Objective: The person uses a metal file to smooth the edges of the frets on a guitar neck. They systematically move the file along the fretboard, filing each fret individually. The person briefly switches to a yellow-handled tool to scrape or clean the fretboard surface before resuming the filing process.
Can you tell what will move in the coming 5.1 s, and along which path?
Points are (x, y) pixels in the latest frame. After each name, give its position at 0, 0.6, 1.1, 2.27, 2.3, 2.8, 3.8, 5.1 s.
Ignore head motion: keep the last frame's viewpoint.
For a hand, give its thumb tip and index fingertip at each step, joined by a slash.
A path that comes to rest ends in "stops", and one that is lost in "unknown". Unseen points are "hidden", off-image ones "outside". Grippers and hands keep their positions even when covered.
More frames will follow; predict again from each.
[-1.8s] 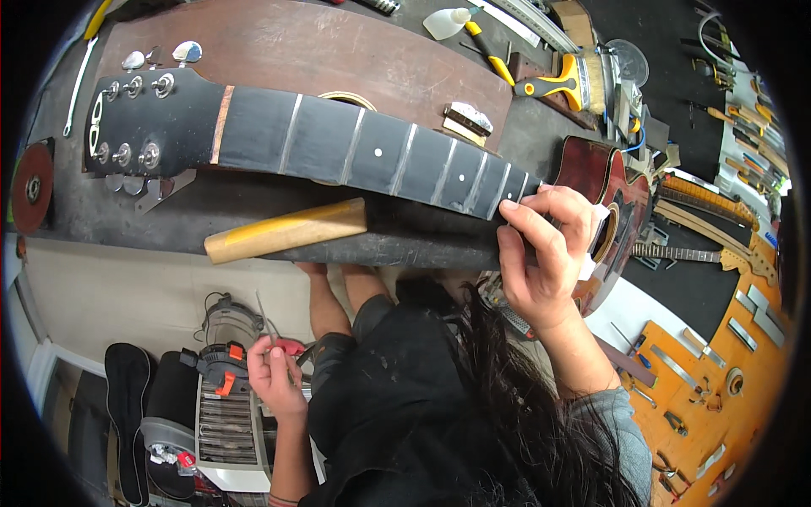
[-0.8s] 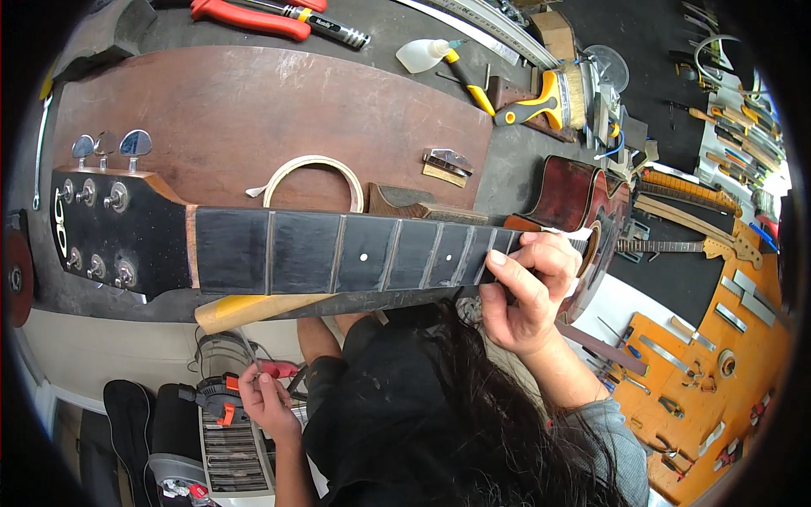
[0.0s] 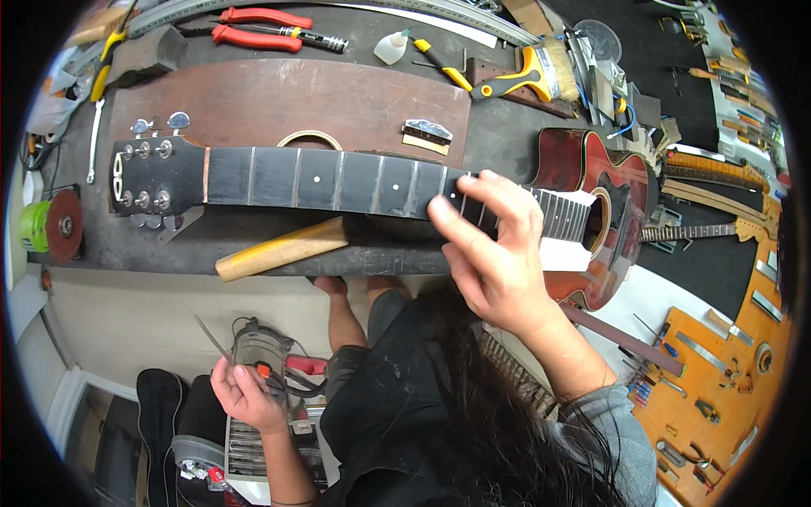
thin metal fret file: (219, 346) (430, 236) (419, 247) (425, 235) (423, 241) (422, 239) (419, 258) (431, 191)
left hand: (236, 367)/(226, 351) (412, 296)/(422, 261) (405, 298)/(416, 263) (413, 294)/(427, 252) (413, 296)/(426, 255) (410, 290)/(424, 254) (411, 300)/(424, 260) (417, 269)/(431, 221)
right hand: (464, 254)/(440, 214) (476, 258)/(448, 226) (475, 240)/(441, 215) (473, 238)/(442, 215) (473, 238)/(442, 216) (478, 239)/(441, 218) stops

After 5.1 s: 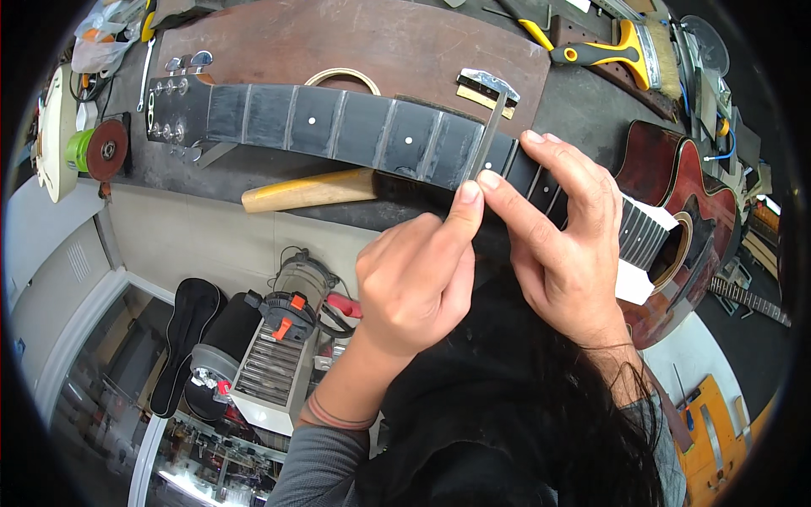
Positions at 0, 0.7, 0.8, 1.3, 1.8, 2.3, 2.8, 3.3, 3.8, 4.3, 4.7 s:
thin metal fret file: (480, 156) (445, 248) (446, 245) (452, 225) (477, 146) (452, 220) (477, 146) (454, 218) (480, 140) (451, 222) (452, 218)
left hand: (448, 243)/(468, 190) (420, 292)/(435, 279) (423, 291)/(438, 273) (432, 269)/(451, 230) (443, 243)/(465, 193) (431, 276)/(448, 237) (444, 239)/(467, 188) (432, 270)/(453, 228) (445, 234)/(468, 182) (431, 272)/(450, 232) (434, 268)/(454, 228)

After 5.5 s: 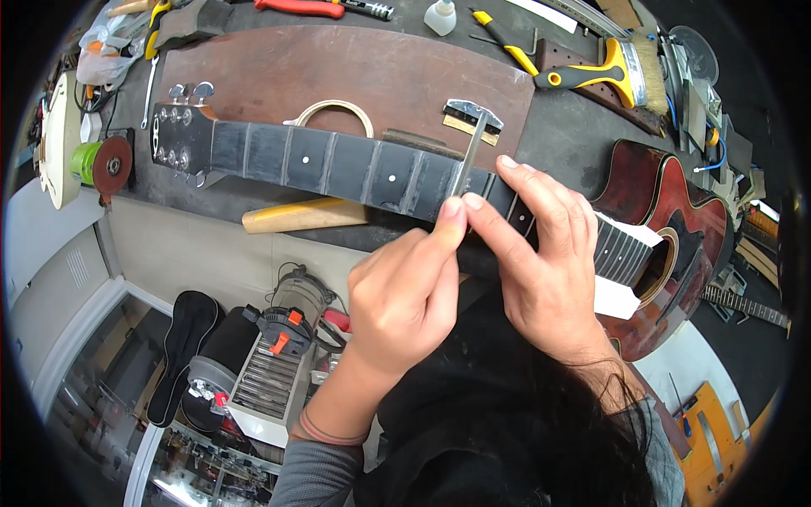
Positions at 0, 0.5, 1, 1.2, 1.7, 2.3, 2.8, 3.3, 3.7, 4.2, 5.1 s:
thin metal fret file: (464, 171) (439, 250) (434, 264) (457, 203) (450, 220) (443, 234) (468, 171) (436, 250) (444, 221) (456, 195) (454, 191)
left hand: (434, 256)/(454, 214) (418, 299)/(431, 269) (413, 307)/(427, 287) (430, 272)/(446, 233) (426, 277)/(442, 244) (425, 283)/(440, 251) (436, 260)/(455, 213) (421, 291)/(437, 254) (427, 284)/(443, 244) (433, 263)/(454, 218) (427, 271)/(446, 230)

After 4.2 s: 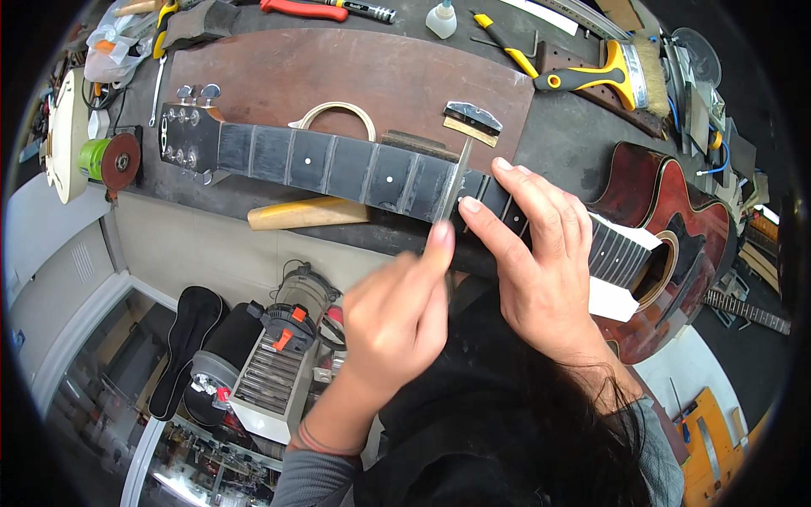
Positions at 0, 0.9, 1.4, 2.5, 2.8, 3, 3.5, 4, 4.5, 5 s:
thin metal fret file: (451, 195) (446, 196) (439, 228) (425, 265) (427, 266) (439, 224) (447, 208) (426, 269) (426, 257) (404, 294)
left hand: (430, 262)/(448, 218) (424, 270)/(441, 230) (423, 276)/(440, 239) (410, 306)/(422, 281) (408, 309)/(423, 289) (419, 281)/(435, 244) (425, 268)/(440, 231) (408, 305)/(421, 294) (412, 292)/(427, 261) (396, 326)/(392, 312)

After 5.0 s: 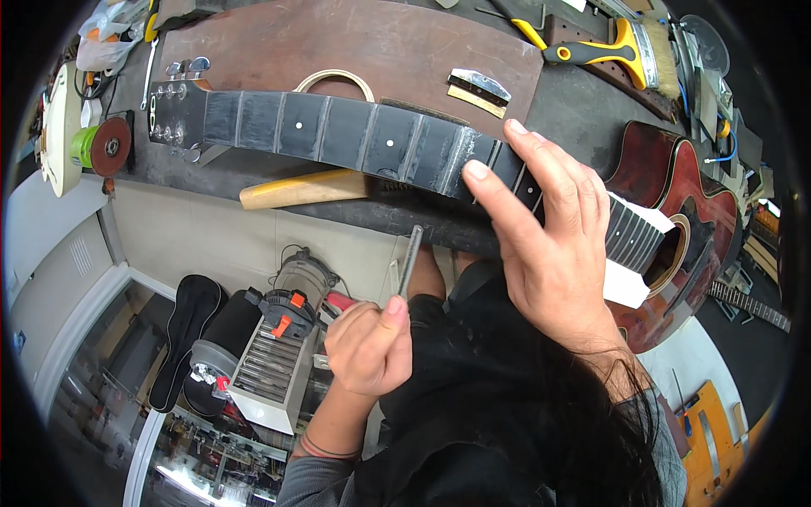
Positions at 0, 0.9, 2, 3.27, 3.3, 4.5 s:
thin metal fret file: (408, 271) (449, 209) (460, 209) (443, 224) stops
yellow and black handled scraping tool: (152, 18) (152, 18) (152, 18) (152, 18) (152, 18) outside
left hand: (398, 308)/(394, 292) (425, 263)/(416, 231) (457, 222)/(457, 198) (327, 282)/(276, 261) (300, 273)/(246, 253) (149, 30)/(143, 20)
right hand: (513, 220)/(471, 181) (531, 227)/(498, 191) (533, 220)/(514, 187) (572, 253)/(580, 225) (574, 252)/(584, 224) (554, 359)/(566, 350)

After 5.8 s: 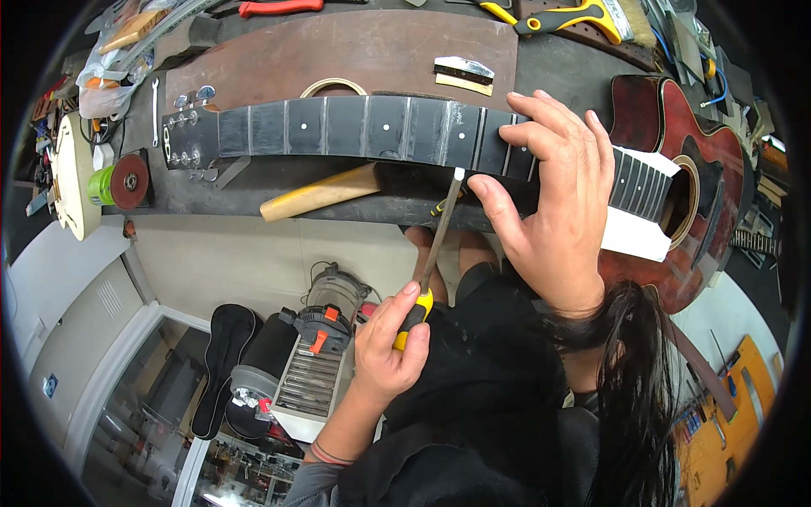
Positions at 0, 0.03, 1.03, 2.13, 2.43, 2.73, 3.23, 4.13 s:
yellow and black handled scraping tool: (430, 266) (431, 265) (439, 265) (441, 262) (443, 261) (445, 256) (445, 266) (450, 260)
left hand: (422, 326)/(409, 284) (423, 326)/(411, 285) (429, 322)/(420, 282) (431, 321)/(423, 281) (433, 320)/(425, 278) (438, 319)/(428, 273) (437, 325)/(427, 283) (443, 328)/(434, 280)

